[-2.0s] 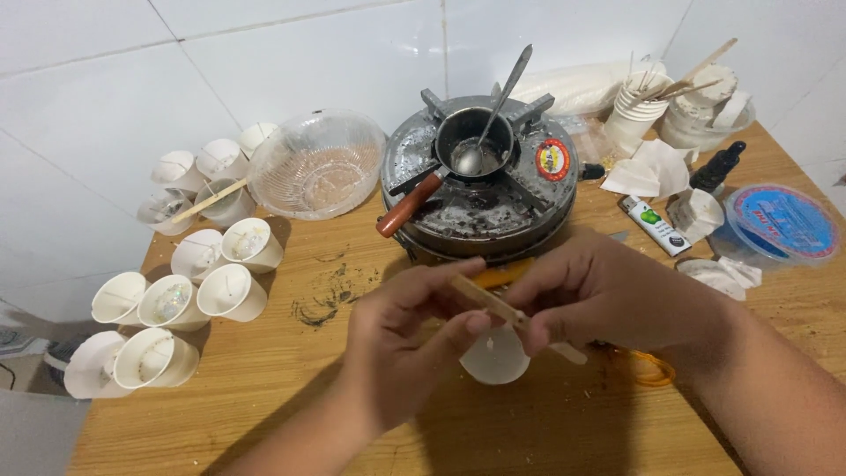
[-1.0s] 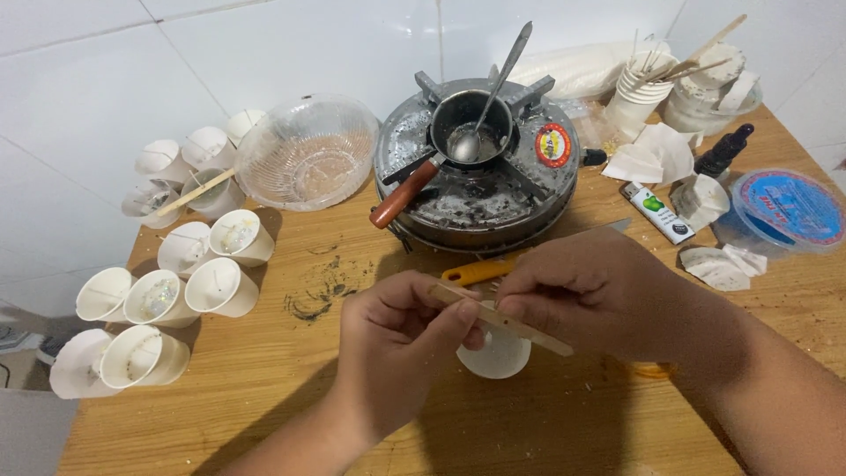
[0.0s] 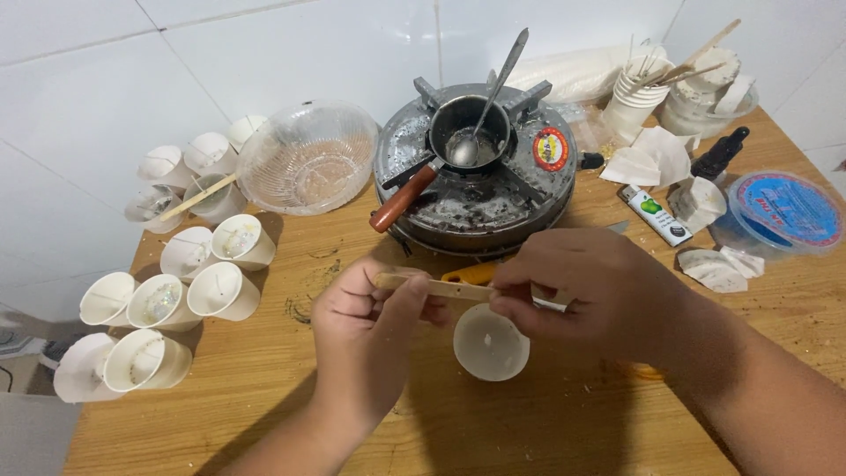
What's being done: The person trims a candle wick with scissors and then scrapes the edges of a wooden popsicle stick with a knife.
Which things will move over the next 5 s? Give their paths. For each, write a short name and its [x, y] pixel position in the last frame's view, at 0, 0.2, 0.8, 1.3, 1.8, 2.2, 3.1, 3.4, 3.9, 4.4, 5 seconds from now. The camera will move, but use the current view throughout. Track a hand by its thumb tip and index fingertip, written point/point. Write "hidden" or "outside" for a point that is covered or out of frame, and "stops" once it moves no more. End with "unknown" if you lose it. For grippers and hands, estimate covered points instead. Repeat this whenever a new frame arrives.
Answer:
wooden popsicle stick with a hole: [469, 292] [464, 284] [604, 302] [498, 294] [419, 239] [423, 240] [407, 247] [419, 257] [428, 260] [421, 257] [431, 254]
knife with yellow-orange handle: [526, 262] [526, 262] [526, 262] [526, 262] [523, 253] [533, 270] [763, 140] [671, 68] [600, 114] [579, 156] [507, 235]
left hand: [420, 281]/[418, 298] [422, 290]/[407, 307] [490, 392]/[498, 285] [486, 330]/[498, 297] [409, 261]/[450, 234] [414, 266]/[443, 224] [402, 262]/[416, 225] [416, 275]/[433, 230] [423, 278]/[438, 240] [412, 269]/[430, 231] [421, 267]/[441, 218]
right hand: [498, 303]/[500, 301] [515, 276]/[511, 279] [581, 262]/[641, 275] [522, 259]/[530, 274] [496, 280]/[497, 262] [515, 288]/[529, 275] [809, 117]/outside [718, 124]/[741, 150] [626, 164]/[577, 114] [591, 192]/[522, 185] [526, 258]/[507, 180]

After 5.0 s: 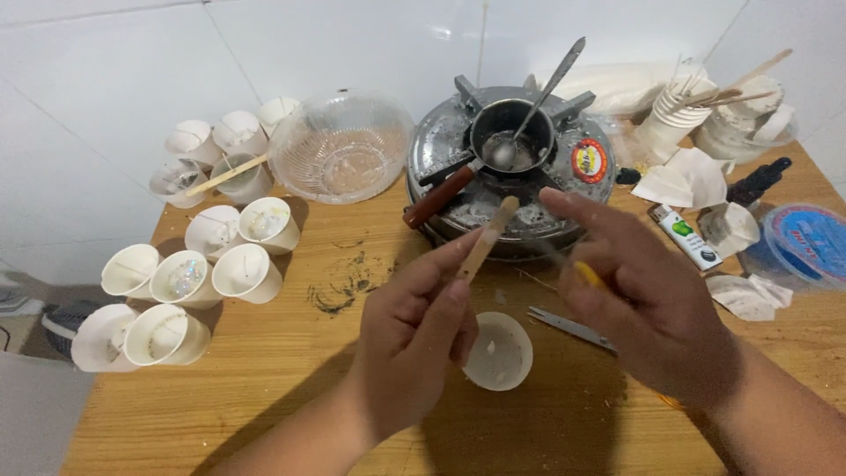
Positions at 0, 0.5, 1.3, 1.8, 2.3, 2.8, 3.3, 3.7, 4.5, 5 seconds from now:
wooden popsicle stick with a hole: [468, 268] [481, 275] [487, 282] [490, 295] [461, 262] [526, 298] [500, 264] [516, 248] [532, 241] [532, 243]
knife with yellow-orange handle: [566, 262] [518, 303] [521, 299] [529, 283] [543, 292] [590, 231] [521, 297] [531, 293] [534, 307] [539, 286]
left hand: [458, 282]/[481, 230] [465, 303]/[486, 251] [475, 322]/[500, 284] [480, 337]/[485, 282] [444, 284]/[464, 314] [498, 321]/[545, 288] [486, 315]/[504, 238] [495, 312]/[524, 249] [505, 322]/[539, 359] [499, 317]/[513, 355]
right hand: [570, 282]/[555, 197] [530, 324]/[525, 204] [523, 323]/[519, 218] [540, 311]/[524, 226] [556, 312]/[552, 195] [612, 258]/[554, 237] [533, 322]/[523, 214] [544, 315]/[539, 201] [545, 329]/[541, 213] [555, 310]/[533, 222]

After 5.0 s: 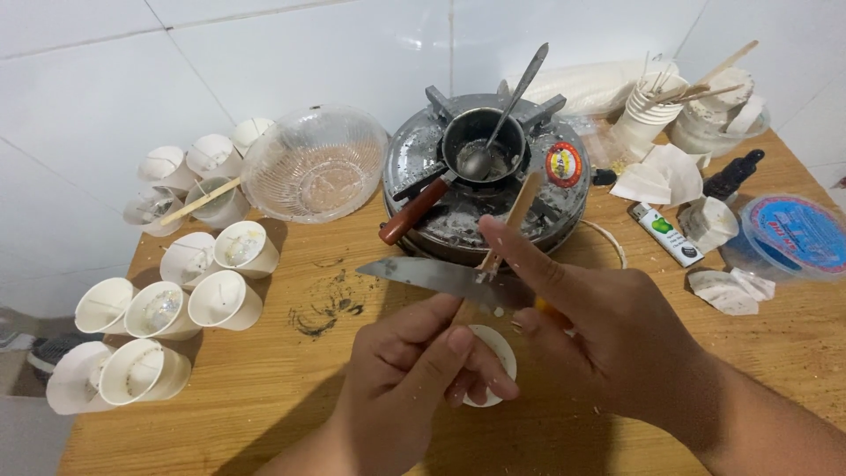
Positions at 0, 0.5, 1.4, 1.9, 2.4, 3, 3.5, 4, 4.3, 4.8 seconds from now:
wooden popsicle stick with a hole: [497, 251] [495, 248] [487, 252] [487, 249] [483, 244] [483, 254] [522, 286] [522, 285] [493, 240] [482, 242]
knife with yellow-orange handle: [509, 292] [516, 275] [533, 216] [553, 225] [544, 245] [519, 285] [604, 223] [635, 212] [534, 266] [548, 239]
left hand: [467, 328]/[484, 365] [461, 315]/[501, 278] [452, 307]/[476, 258] [448, 309]/[470, 262] [438, 307]/[485, 264] [439, 312]/[445, 312] [464, 330]/[488, 290] [470, 330]/[486, 286] [450, 306]/[470, 270] [444, 305]/[461, 270]
right hand: [528, 315]/[497, 230] [530, 300]/[510, 207] [561, 249]/[531, 174] [564, 257]/[562, 158] [557, 269]/[551, 174] [527, 307]/[520, 210] [574, 253]/[530, 205] [576, 250]/[574, 248] [564, 281]/[556, 173] [548, 260]/[575, 160]

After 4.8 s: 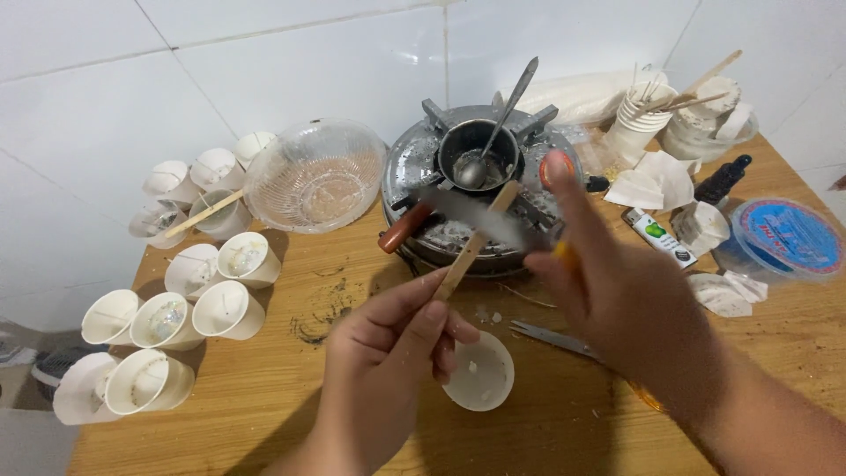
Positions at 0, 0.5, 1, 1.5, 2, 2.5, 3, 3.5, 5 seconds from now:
wooden popsicle stick with a hole: [473, 246] [472, 245] [475, 249] [478, 253] [442, 326] [492, 326] [453, 297] [442, 294] [427, 288]
knife with yellow-orange handle: [538, 242] [526, 258] [504, 290] [506, 298] [507, 307] [595, 223] [504, 284] [510, 291] [559, 241]
left hand: [437, 307]/[454, 273] [437, 306]/[454, 272] [441, 306]/[459, 315] [437, 305]/[443, 287] [449, 325]/[467, 351] [476, 344]/[505, 338] [445, 312]/[478, 301] [434, 307]/[448, 344] [418, 307]/[449, 281]
right hand: [539, 262]/[561, 165] [531, 278]/[544, 179] [502, 308]/[516, 203] [588, 215]/[583, 142] [474, 366]/[492, 353] [536, 260]/[538, 268] [514, 303]/[519, 189] [522, 312]/[508, 211] [570, 261]/[578, 158]

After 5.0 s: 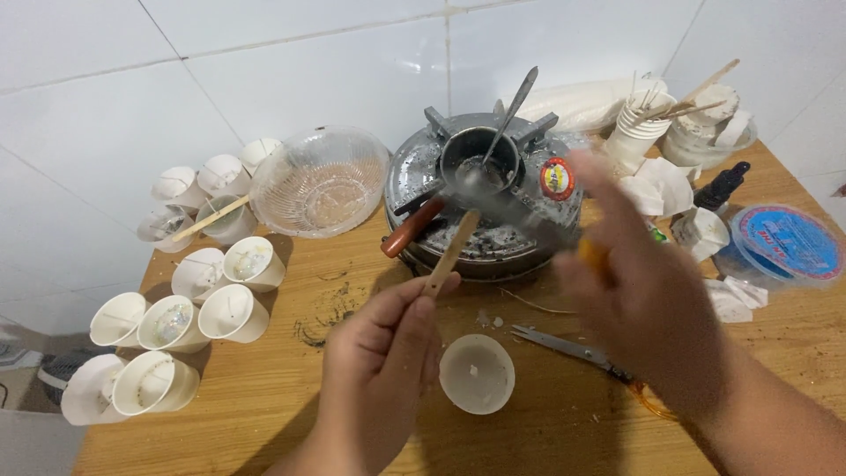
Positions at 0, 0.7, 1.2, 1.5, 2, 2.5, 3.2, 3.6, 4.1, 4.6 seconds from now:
wooden popsicle stick with a hole: [434, 286] [438, 283] [430, 281] [427, 284] [431, 287] [426, 289] [427, 288] [429, 289] [428, 291] [461, 321]
knife with yellow-orange handle: [562, 241] [509, 296] [515, 278] [527, 274] [529, 260] [558, 237] [552, 244] [523, 269] [585, 206] [510, 267]
left hand: [425, 304]/[454, 279] [418, 301]/[423, 339] [412, 299]/[430, 274] [409, 301]/[426, 273] [414, 305]/[431, 277] [408, 308]/[426, 282] [408, 302]/[425, 280] [410, 302]/[427, 282] [408, 306]/[426, 285] [461, 336]/[468, 305]
right hand: [573, 260]/[580, 160] [509, 315]/[513, 222] [518, 295]/[530, 198] [535, 296]/[539, 198] [531, 281]/[542, 188] [566, 256]/[574, 163] [553, 264]/[568, 168] [525, 290]/[531, 197] [581, 219]/[595, 138] [515, 294]/[552, 185]

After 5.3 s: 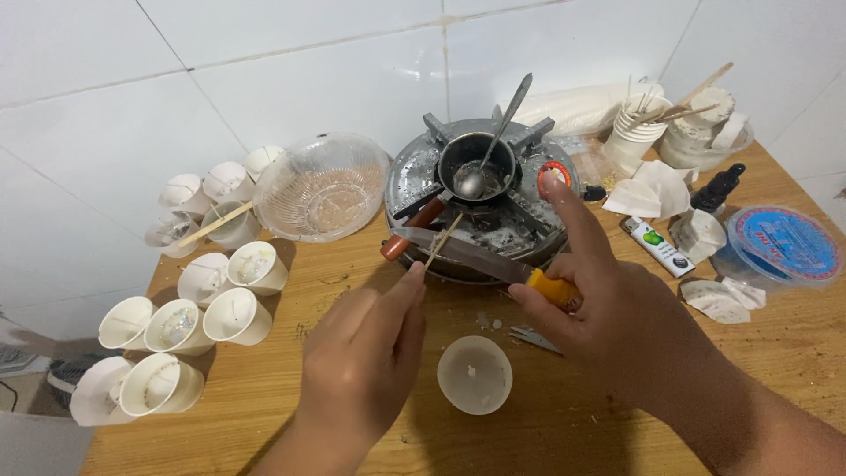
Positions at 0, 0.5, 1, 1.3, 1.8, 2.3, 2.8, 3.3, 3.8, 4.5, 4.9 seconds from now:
wooden popsicle stick with a hole: [423, 271] [373, 263] [455, 306] [457, 301] [378, 258] [368, 262] [411, 289] [487, 339] [388, 300] [434, 297] [519, 271]
knife with yellow-orange handle: [516, 272] [552, 250] [508, 296] [508, 301] [548, 292] [538, 229] [495, 277] [514, 272] [523, 270] [583, 226] [580, 220]
left hand: [415, 290]/[421, 277] [371, 278]/[375, 256] [434, 330]/[451, 302] [436, 326]/[453, 298] [370, 273]/[377, 252] [356, 262]/[364, 323] [407, 285]/[397, 336] [466, 339]/[459, 396] [393, 304]/[372, 327] [431, 309]/[407, 339] [479, 366]/[466, 282]
right hand: [521, 295]/[549, 177] [553, 262]/[548, 173] [513, 279]/[518, 303] [523, 308]/[517, 304] [571, 296]/[558, 298] [557, 258]/[552, 235] [528, 300]/[510, 279] [536, 289]/[510, 273] [550, 295]/[554, 262] [567, 268]/[542, 202] [550, 258]/[554, 248]

